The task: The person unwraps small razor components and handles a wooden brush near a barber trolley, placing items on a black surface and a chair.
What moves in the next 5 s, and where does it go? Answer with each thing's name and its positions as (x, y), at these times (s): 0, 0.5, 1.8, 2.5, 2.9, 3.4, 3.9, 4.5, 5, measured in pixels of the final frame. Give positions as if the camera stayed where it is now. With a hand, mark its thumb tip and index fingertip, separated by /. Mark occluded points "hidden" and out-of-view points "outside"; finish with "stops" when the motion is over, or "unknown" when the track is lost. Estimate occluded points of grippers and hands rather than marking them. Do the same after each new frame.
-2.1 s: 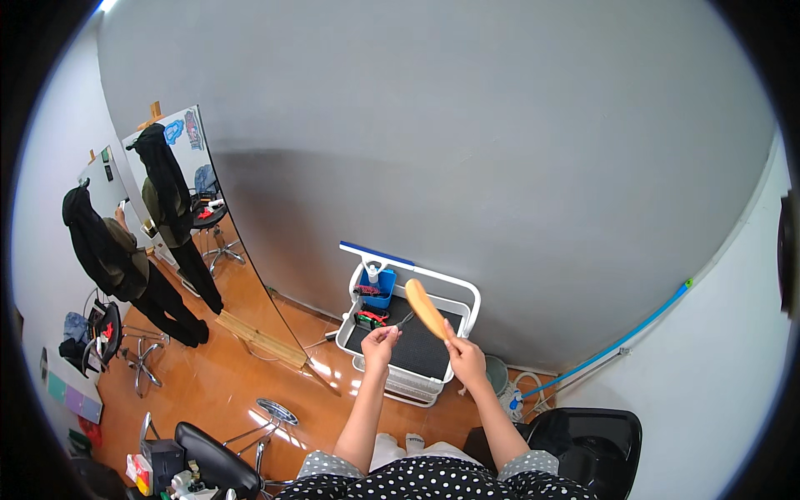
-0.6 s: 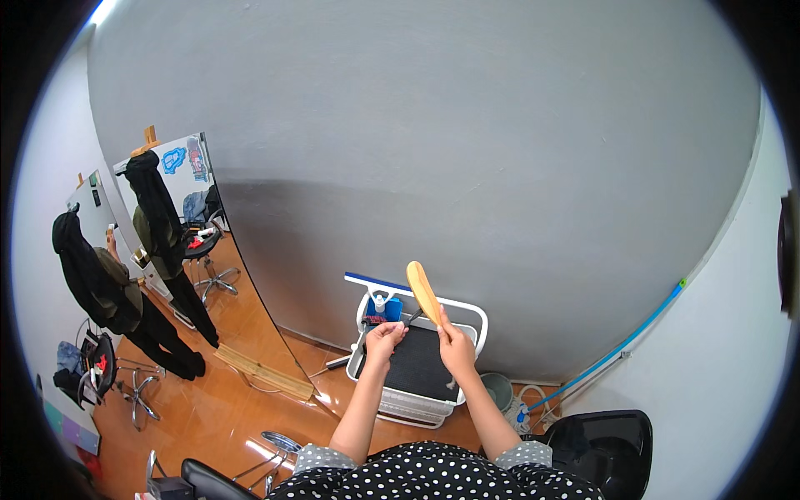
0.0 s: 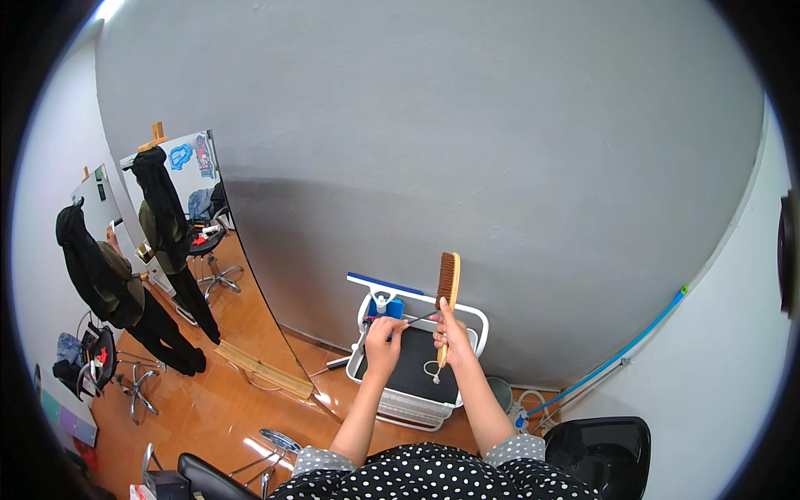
wooden brush: (446, 297) (460, 289) (431, 319) (408, 319) (443, 297) (422, 297) (410, 339) (446, 361) (446, 376)
black hair clip: (421, 317) (426, 324) (403, 323) (417, 312) (424, 323) (413, 326) (413, 351) (413, 374) (419, 379)
left hand: (404, 325)/(403, 324) (418, 331)/(420, 330) (393, 330)/(398, 331) (404, 325)/(409, 327) (411, 330)/(413, 326) (408, 331)/(408, 325) (398, 344)/(397, 340) (406, 384)/(405, 380) (411, 386)/(410, 382)
right hand: (442, 302)/(435, 319) (439, 312)/(439, 305) (438, 349)/(442, 329) (425, 336)/(429, 314) (436, 309)/(439, 322) (428, 323)/(437, 307) (428, 359)/(437, 338) (455, 378)/(461, 365) (460, 389)/(450, 379)

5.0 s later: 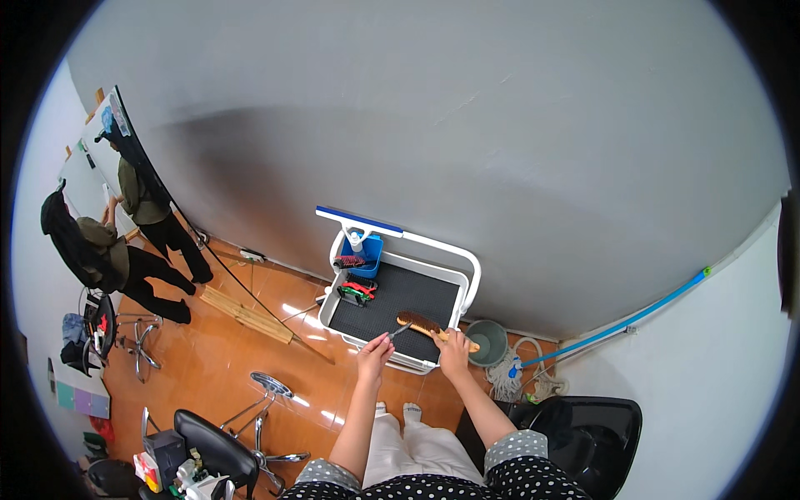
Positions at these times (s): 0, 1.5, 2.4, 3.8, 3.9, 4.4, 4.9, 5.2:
black hair clip: (396, 332) (376, 295) hidden hidden hidden hidden hidden hidden
left hand: (386, 340)/(387, 334) (350, 307)/(354, 306) (293, 367)/(299, 361) outside/(193, 494) (192, 494)/(191, 488) (203, 466)/(203, 462) (230, 463)/(231, 462) (222, 464)/(224, 462)
right hand: (444, 345)/(433, 332) (373, 293)/(379, 291) (316, 350)/(314, 351) (177, 462)/(181, 466) (175, 458)/(178, 462) (198, 450)/(200, 452) (210, 450)/(202, 453) (208, 453)/(199, 454)

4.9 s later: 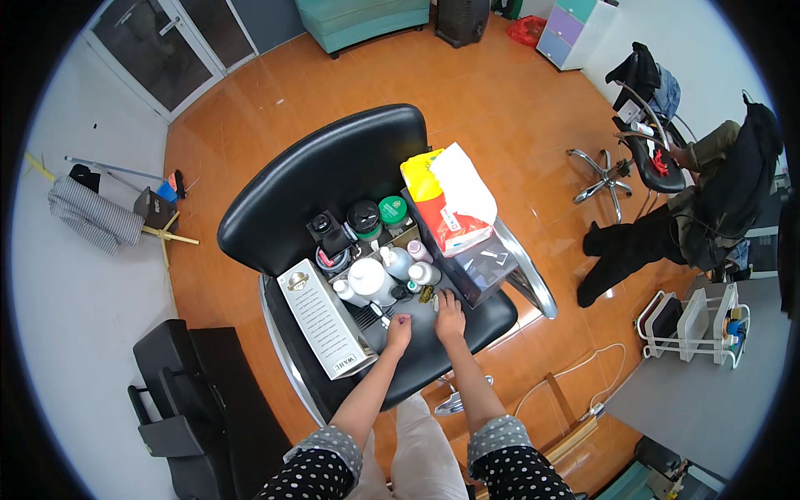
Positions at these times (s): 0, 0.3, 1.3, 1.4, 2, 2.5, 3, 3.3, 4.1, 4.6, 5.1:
gold clipper guard with long teeth: (436, 302) (436, 313) outside outside outside outside outside outside outside outside outside
left hand: (407, 318)/(408, 316) (408, 319)/(410, 318) (442, 494)/(442, 488) outside outside outside outside outside outside outside outside
right hand: (438, 314)/(440, 293) (433, 321)/(440, 301) outside outside outside outside outside outside unknown

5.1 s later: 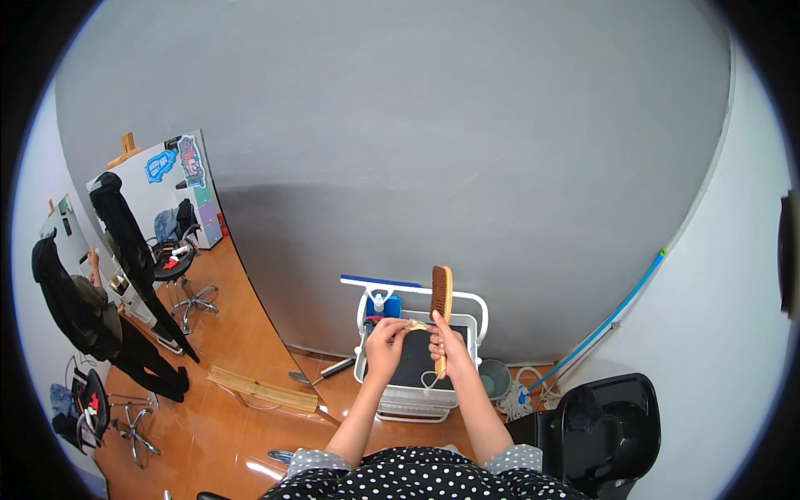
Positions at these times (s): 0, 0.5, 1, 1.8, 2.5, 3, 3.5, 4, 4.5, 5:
wooden brush: (441, 309) (465, 299) (467, 309) (475, 321) (488, 327) (471, 361) (484, 337) (451, 371) stops
gold clipper guard with long teeth: (418, 325) (442, 326) (448, 315) (459, 332) (458, 349) (457, 350) (456, 351) (430, 382) (435, 377) (408, 364)
left hand: (404, 331)/(407, 323) (435, 328)/(437, 325) (442, 318)/(443, 316) (451, 339)/(449, 337) (450, 360)/(449, 358) (443, 359)/(444, 355) (445, 359)/(447, 359) (422, 389)/(424, 389) (431, 385)/(428, 383) (407, 373)/(405, 370)
right hand: (433, 321)/(433, 328) (455, 318)/(456, 319) (474, 336)/(483, 311) (484, 343)/(489, 320) (499, 349)/(503, 326) (494, 374)/(494, 349) (494, 361)/(498, 339) (471, 383)/(457, 370) (467, 385)/(456, 375) (415, 367)/(415, 363)

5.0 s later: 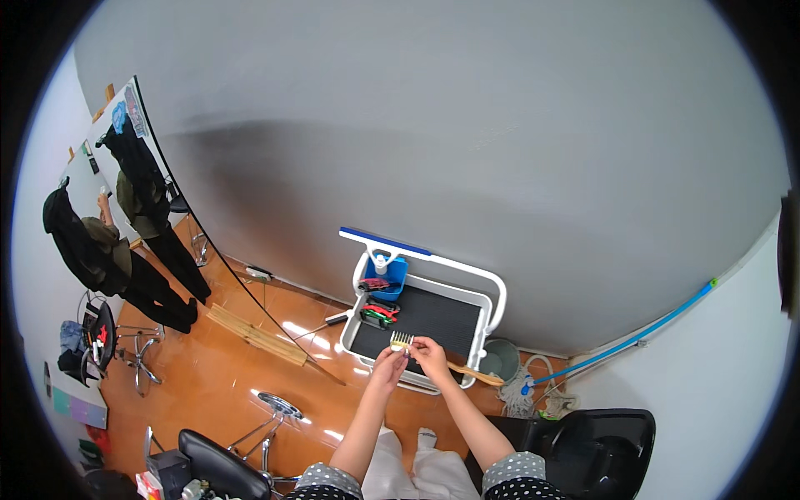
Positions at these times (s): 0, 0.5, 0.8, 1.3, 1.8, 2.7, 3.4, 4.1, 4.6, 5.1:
gold clipper guard with long teeth: (401, 343) (387, 313) (379, 314) (375, 309) stops
gold clipper guard with short teeth: hidden hidden hidden hidden hidden hidden (180, 498) (210, 482) (211, 479) (191, 476)
left hand: (401, 350)/(399, 346) (366, 328)/(367, 325) (370, 328)/(368, 326) (363, 331)/(371, 328) (332, 388)/(341, 381) outside outside (222, 487)/(224, 485) (216, 481)/(215, 478) (197, 480)/(200, 477)
right hand: (410, 346)/(411, 341) (394, 316)/(398, 312) (385, 316)/(390, 313) (392, 317)/(393, 314) (372, 370)/(370, 368) (205, 493)/(206, 494) (187, 482)/(191, 484) (214, 479)/(214, 475) (216, 478)/(217, 477) (195, 474)/(198, 475)

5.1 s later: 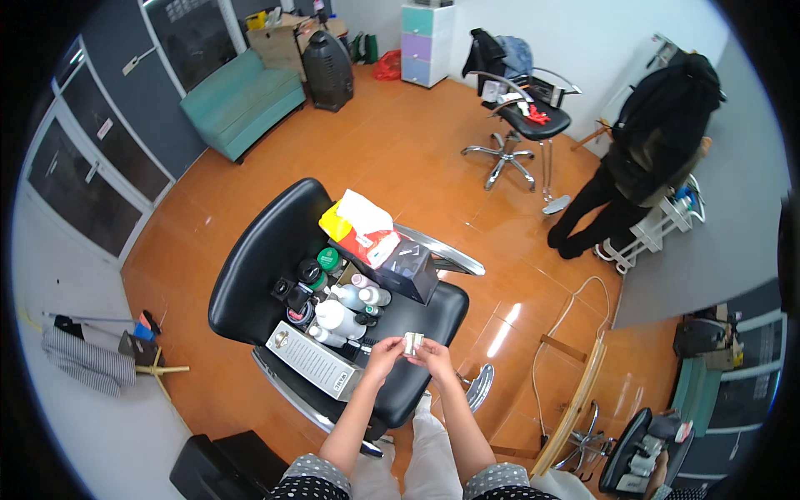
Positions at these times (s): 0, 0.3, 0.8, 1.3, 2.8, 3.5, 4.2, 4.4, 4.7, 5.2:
gold clipper guard with short teeth: (412, 344) (422, 397) outside outside hidden hidden hidden hidden hidden hidden
left hand: (403, 341)/(407, 339) (412, 388)/(417, 385) (489, 489)/(492, 486) outside outside unknown
right hand: (415, 345)/(411, 340) (426, 396)/(425, 388) (496, 499)/(498, 495) outside unknown

